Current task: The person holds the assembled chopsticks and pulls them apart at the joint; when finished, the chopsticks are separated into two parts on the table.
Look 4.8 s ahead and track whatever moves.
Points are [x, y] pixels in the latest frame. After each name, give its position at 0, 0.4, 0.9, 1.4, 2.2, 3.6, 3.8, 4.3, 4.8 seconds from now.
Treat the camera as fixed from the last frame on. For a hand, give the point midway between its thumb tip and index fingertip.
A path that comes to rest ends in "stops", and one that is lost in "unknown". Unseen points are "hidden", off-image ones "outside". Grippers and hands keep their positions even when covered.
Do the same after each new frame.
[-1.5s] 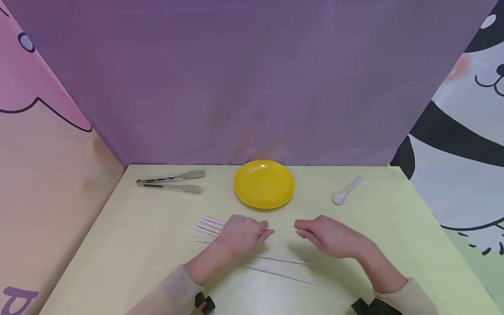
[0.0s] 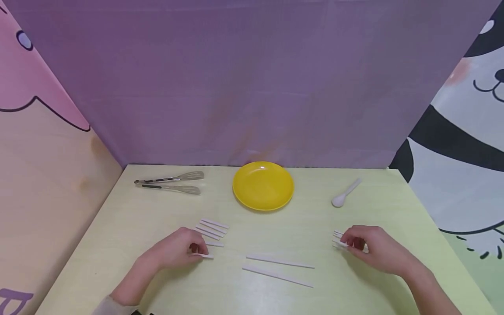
white chopstick tip half: [349, 248] [346, 256] hidden hidden [351, 260] stops
white chopstick handle half: [263, 259] [263, 259] [263, 259] [264, 260] [264, 243] [267, 238] stops
white chopstick tip half: [298, 265] [298, 265] [298, 265] [297, 265] [295, 245] [298, 239] [297, 236] [299, 237] [300, 239]
left hand: [215, 251] [216, 247] [244, 240] [276, 254] [279, 246] [281, 239] stops
right hand: [351, 243] [349, 252] [338, 243] [304, 254] [295, 247] [301, 242] [300, 239] [301, 240] [303, 243]

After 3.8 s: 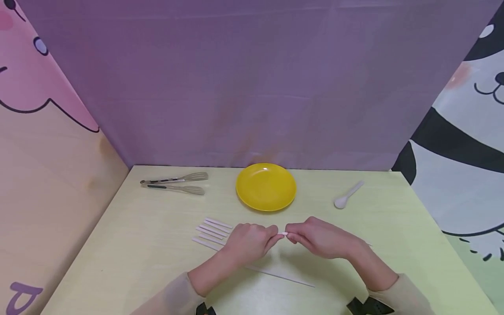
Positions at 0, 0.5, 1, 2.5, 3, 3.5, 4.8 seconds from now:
white chopstick handle half: [269, 234] [270, 235] [272, 236] [269, 232] [273, 239] [215, 232] [201, 250]
white chopstick tip half: [299, 235] [301, 237] [302, 238] [299, 234] [305, 242] [355, 220] [354, 263]
left hand: [283, 235] [283, 236] [284, 238] [281, 233] [285, 240] [235, 230] [216, 248]
right hand: [302, 238] [303, 239] [305, 242] [300, 238] [308, 244] [352, 223] [356, 260]

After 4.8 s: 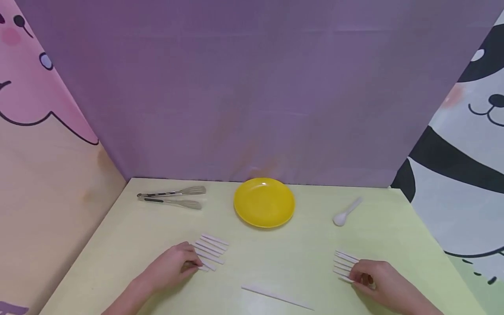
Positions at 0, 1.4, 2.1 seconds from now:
white chopstick with detachable tip: [277, 297] [274, 293] [278, 264]
left hand: [212, 264] [267, 282] [277, 262]
right hand: [357, 279] [298, 289] [297, 266]

